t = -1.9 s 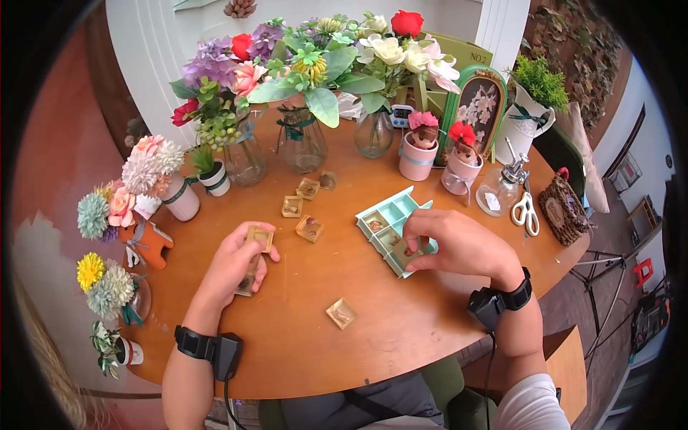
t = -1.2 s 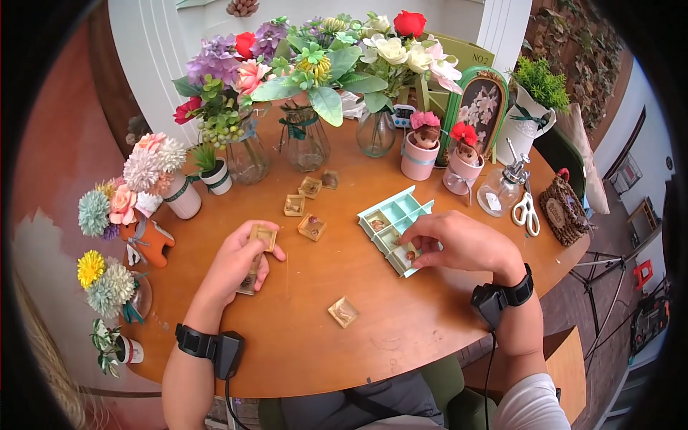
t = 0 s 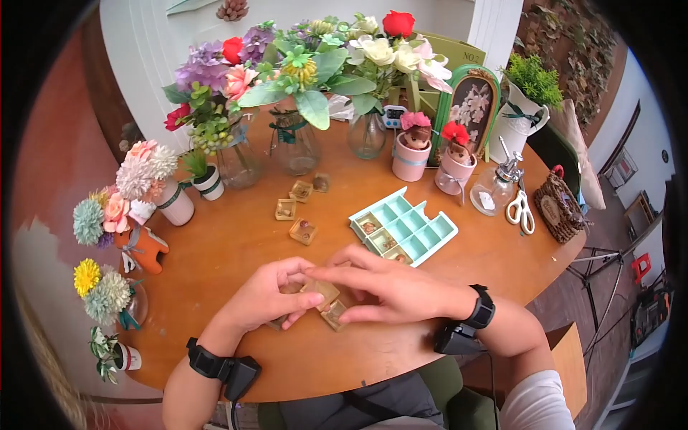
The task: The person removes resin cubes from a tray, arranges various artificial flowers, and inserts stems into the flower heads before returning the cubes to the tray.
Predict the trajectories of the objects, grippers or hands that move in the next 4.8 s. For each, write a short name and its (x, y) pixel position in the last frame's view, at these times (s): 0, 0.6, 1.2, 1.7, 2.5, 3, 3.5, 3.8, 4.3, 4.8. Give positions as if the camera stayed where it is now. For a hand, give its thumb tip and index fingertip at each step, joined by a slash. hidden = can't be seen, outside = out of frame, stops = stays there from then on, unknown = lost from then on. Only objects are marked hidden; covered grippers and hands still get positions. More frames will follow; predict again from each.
yellow resin cube: (320, 292) (341, 280) (444, 224) stops
amber resin cube with pinkish-brown center: hidden hidden hidden hidden (273, 258) (292, 267) (283, 265) (275, 266) (281, 270) (285, 266)
pale amber resin cube: (335, 315) (335, 315) (335, 315) (335, 315) (335, 315) (335, 315) (335, 315) (339, 295) (331, 276) (332, 276)
smoky gray resin cube: (320, 184) (320, 184) (320, 184) (320, 184) (320, 184) (320, 184) (320, 184) (320, 184) (320, 184) (354, 187)
left hand: (323, 297)/(324, 279) (317, 288)/(320, 276) (299, 273)/(303, 259) (296, 263)/(301, 266) (285, 256)/(288, 258) (291, 260)/(303, 253) (293, 260)/(301, 254) (298, 263)/(297, 273) (305, 271)/(307, 269) (300, 264)/(298, 261)
right hand: (345, 319)/(312, 275) (356, 301)/(341, 266) (451, 239)/(440, 214) (450, 235)/(445, 216) (444, 220)/(447, 214) (425, 213)/(428, 206) (353, 324)/(324, 303) (348, 304)/(337, 289) (350, 290)/(340, 276) (336, 211)/(313, 179)

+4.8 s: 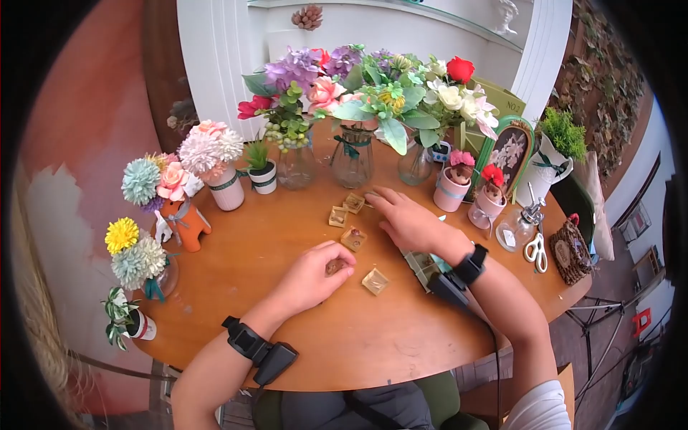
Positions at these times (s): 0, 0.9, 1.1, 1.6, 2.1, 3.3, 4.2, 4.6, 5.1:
amber resin cube with pinkish-brown center: (335, 266) (317, 247) (317, 246) (317, 247) (316, 246) (349, 251) (414, 253) (444, 225) (442, 227)
smoky gray resin cube: (403, 207) (459, 224) (480, 216) (461, 238) (460, 237) (459, 240) (472, 237) hidden hidden
left hand: (351, 266)/(348, 263) (324, 260)/(327, 235) (322, 256)/(323, 233) (322, 257)/(322, 235) (320, 256)/(323, 233) (348, 260)/(350, 234) (353, 273)/(347, 265) (329, 273)/(307, 248) (330, 279)/(312, 254)
right hand: (383, 226)/(370, 193) (465, 212)/(455, 211) (484, 206)/(478, 205) (460, 229)/(459, 227) (463, 243)/(459, 230) (451, 240)/(454, 232) (418, 268)/(416, 242) (445, 235)/(438, 215) (438, 238)/(441, 211)

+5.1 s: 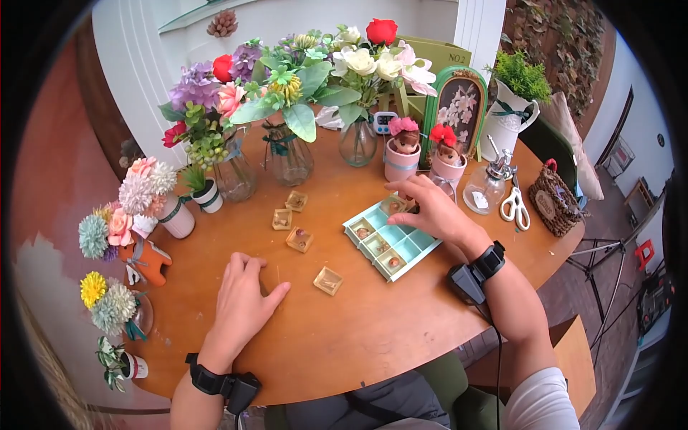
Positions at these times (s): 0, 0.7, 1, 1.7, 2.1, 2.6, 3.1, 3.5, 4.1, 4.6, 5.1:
left hand: (283, 287)/(260, 265) (295, 299)/(281, 270) (297, 303)/(285, 270) (297, 300)/(286, 272) (297, 300)/(286, 273) (298, 301)/(286, 274) (300, 304)/(288, 274) (301, 305)/(288, 274) (298, 305)/(289, 275) (299, 306)/(289, 275) (290, 312)/(287, 280)
right hand: (393, 219)/(389, 188) (391, 217)/(390, 195) (394, 219)/(389, 192) (391, 217)/(384, 199) (393, 217)/(382, 200) (395, 218)/(385, 199) (396, 218)/(387, 201) (406, 215)/(400, 208) (418, 216)/(397, 204) (423, 224)/(391, 211) (424, 183)/(412, 174)

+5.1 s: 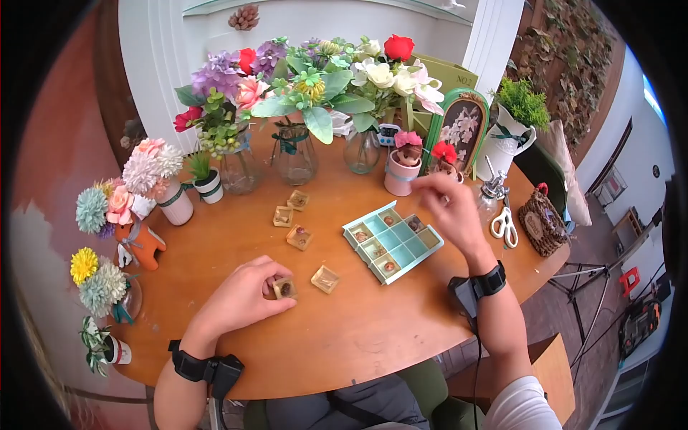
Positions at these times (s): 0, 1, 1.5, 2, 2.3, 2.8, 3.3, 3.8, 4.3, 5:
amber resin cube with black center: (284, 288) (342, 296) (409, 226) stops
pale amber resin cube: (325, 279) (325, 279) (325, 279) (325, 279) (327, 281) (335, 296) (343, 300) (392, 236) stops
amber resin cube with red-purple center: (300, 238) (300, 238) (300, 238) (300, 238) (300, 238) (300, 238) (300, 238) (304, 241) (299, 254) (303, 265)
left hand: (286, 307)/(285, 276) (337, 319)/(332, 289) (316, 295)/(315, 279) (316, 293)/(313, 280) (321, 304)/(331, 276) (327, 310)/(325, 286) (323, 300)/(325, 269) (311, 287)/(308, 248) (306, 284)/(300, 264) (301, 281)/(291, 269)
right hand: (425, 195)/(414, 185) (359, 311)/(340, 282) (415, 239)/(405, 218) (414, 231)/(406, 219) (411, 233)/(409, 229) (348, 318)/(330, 295) (350, 318)/(339, 296) (390, 250)/(386, 228) (393, 247)/(384, 233) (394, 245)/(388, 233)

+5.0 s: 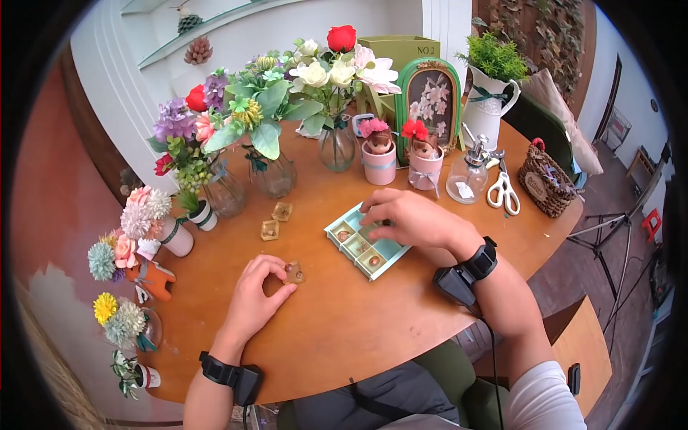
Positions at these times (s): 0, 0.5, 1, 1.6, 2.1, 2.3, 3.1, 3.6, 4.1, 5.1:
amber resin cube with red-purple center: (294, 273) (293, 274) (314, 289) (334, 309) (389, 242) stops
amber resin cube with small tan center: (270, 230) (270, 230) (270, 230) (270, 230) (270, 230) (270, 230) (270, 230) (270, 230) (263, 226) (354, 213)
left hand: (291, 289)/(278, 280) (291, 287)/(279, 280) (308, 306)/(300, 278) (315, 316)/(318, 283) (282, 279)/(284, 273) (284, 279)/(284, 274) (283, 280)/(284, 275) (283, 274)/(280, 262) (276, 225)/(260, 224) (300, 236)/(289, 213)
right hand: (374, 239)/(366, 227) (395, 239)/(376, 239) (337, 271)/(324, 261) (343, 331)/(317, 311) (393, 263)/(378, 240) (392, 263)/(375, 240) (387, 248)/(391, 242) (384, 252)/(387, 246) (371, 210)/(380, 208) (359, 199)/(349, 193)

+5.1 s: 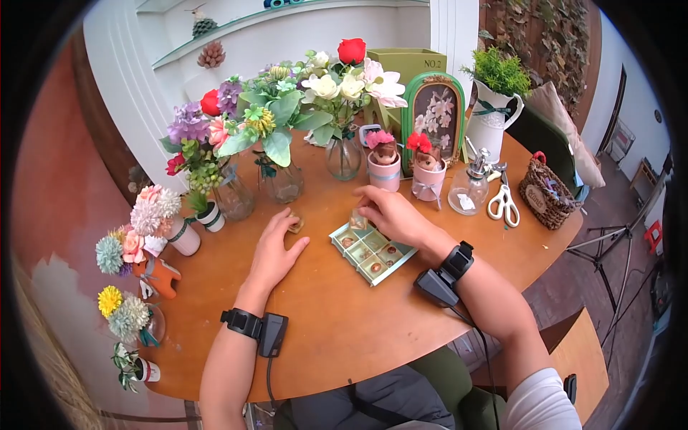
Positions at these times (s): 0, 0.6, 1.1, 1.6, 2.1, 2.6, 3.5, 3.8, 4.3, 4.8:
amber resin cube with brown center: (295, 224) (292, 231) (335, 243) (404, 230) (406, 240) (405, 240) (401, 242) (401, 240) (401, 241) (406, 239)
left hand: (305, 241)/(296, 218) (297, 240)/(291, 225) (346, 256)/(336, 235) (378, 303)/(383, 256) stops
right hand: (364, 207)/(354, 201) (366, 214)/(362, 209) (346, 240)/(343, 225) (408, 230)/(403, 222) (406, 238)/(406, 233) (409, 257)/(397, 235) (415, 251)/(400, 233) (412, 250)/(399, 232) (413, 249)/(398, 228) (418, 250)/(406, 228)

